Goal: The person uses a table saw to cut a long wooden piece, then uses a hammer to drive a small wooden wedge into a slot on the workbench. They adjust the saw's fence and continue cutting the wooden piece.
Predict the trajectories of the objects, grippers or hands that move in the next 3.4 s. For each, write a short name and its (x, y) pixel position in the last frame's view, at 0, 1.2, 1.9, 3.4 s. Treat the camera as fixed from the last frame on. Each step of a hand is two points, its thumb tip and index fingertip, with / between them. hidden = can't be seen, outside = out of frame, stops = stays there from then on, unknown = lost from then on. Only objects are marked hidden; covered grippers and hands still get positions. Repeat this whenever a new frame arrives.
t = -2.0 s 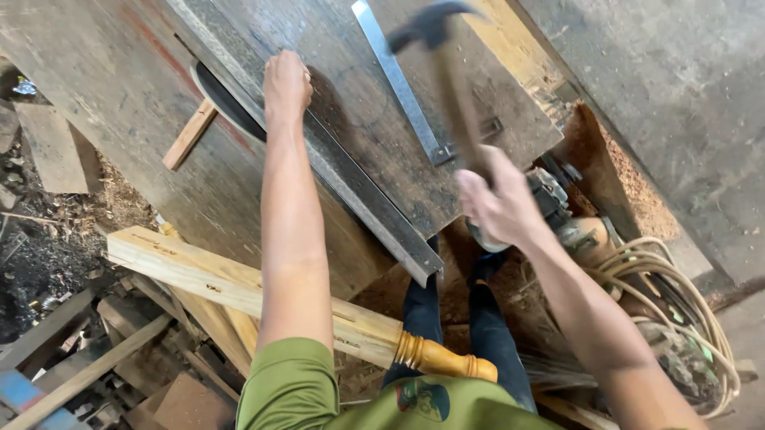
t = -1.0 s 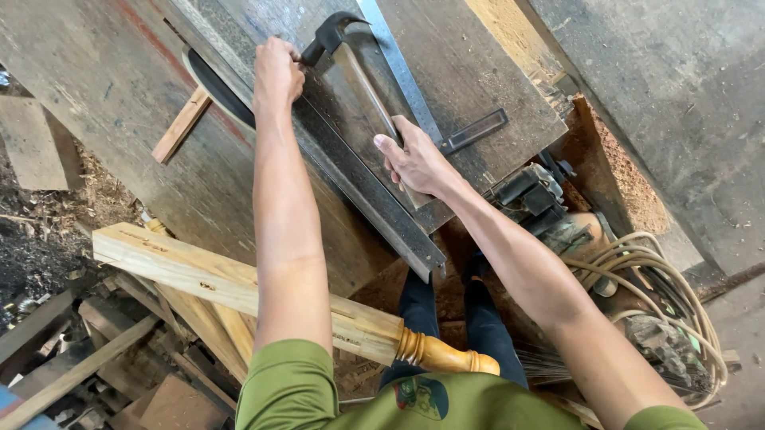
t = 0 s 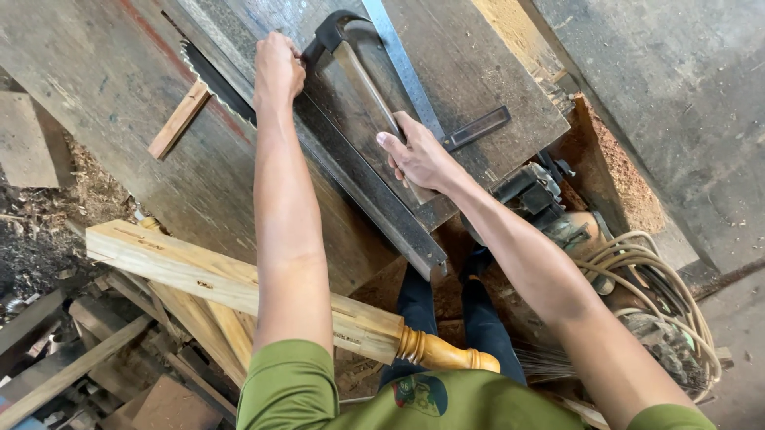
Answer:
claw hammer with wooden handle: (365, 90) (637, 136) (492, 203) (460, 175)
metal try square: (422, 105) (423, 102) (251, 181) (283, 172)
left hand: (291, 62)/(301, 63) (491, 105)/(490, 97) (275, 206)/(274, 203) (280, 186)/(279, 181)
right hand: (380, 133)/(387, 139) (598, 194)/(602, 179) (508, 227)/(507, 218) (489, 192)/(512, 187)

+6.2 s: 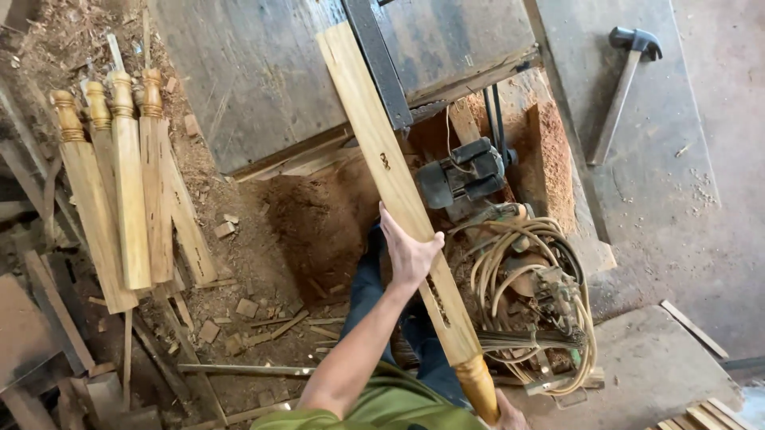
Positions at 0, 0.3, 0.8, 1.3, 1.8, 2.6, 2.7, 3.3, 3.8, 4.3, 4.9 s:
long wooden leg with turned end and mortises: (409, 221) (405, 200) (389, 167) (385, 154) (381, 143) (370, 107) (369, 106) (362, 89) (358, 78) (355, 68) (354, 67)
left hand: (440, 235)/(381, 204) (423, 174)/(361, 148) (411, 147)/(350, 119) (408, 135)/(346, 108) (402, 116)/(343, 95) (389, 87)/(331, 68) (388, 85)/(330, 65) (377, 63)/(322, 44) (371, 52)/(318, 34) (368, 42)/(315, 25) (368, 40)/(314, 24)
right hand: (470, 411)/(485, 397) (464, 387)/(478, 369) (452, 364)/(465, 357) (448, 352)/(460, 347) (443, 338)/(455, 328) (431, 308)/(443, 305) (429, 305)/(442, 303) (422, 285)/(436, 284) (417, 274)/(432, 276) (414, 265)/(429, 268) (413, 263)/(427, 265)

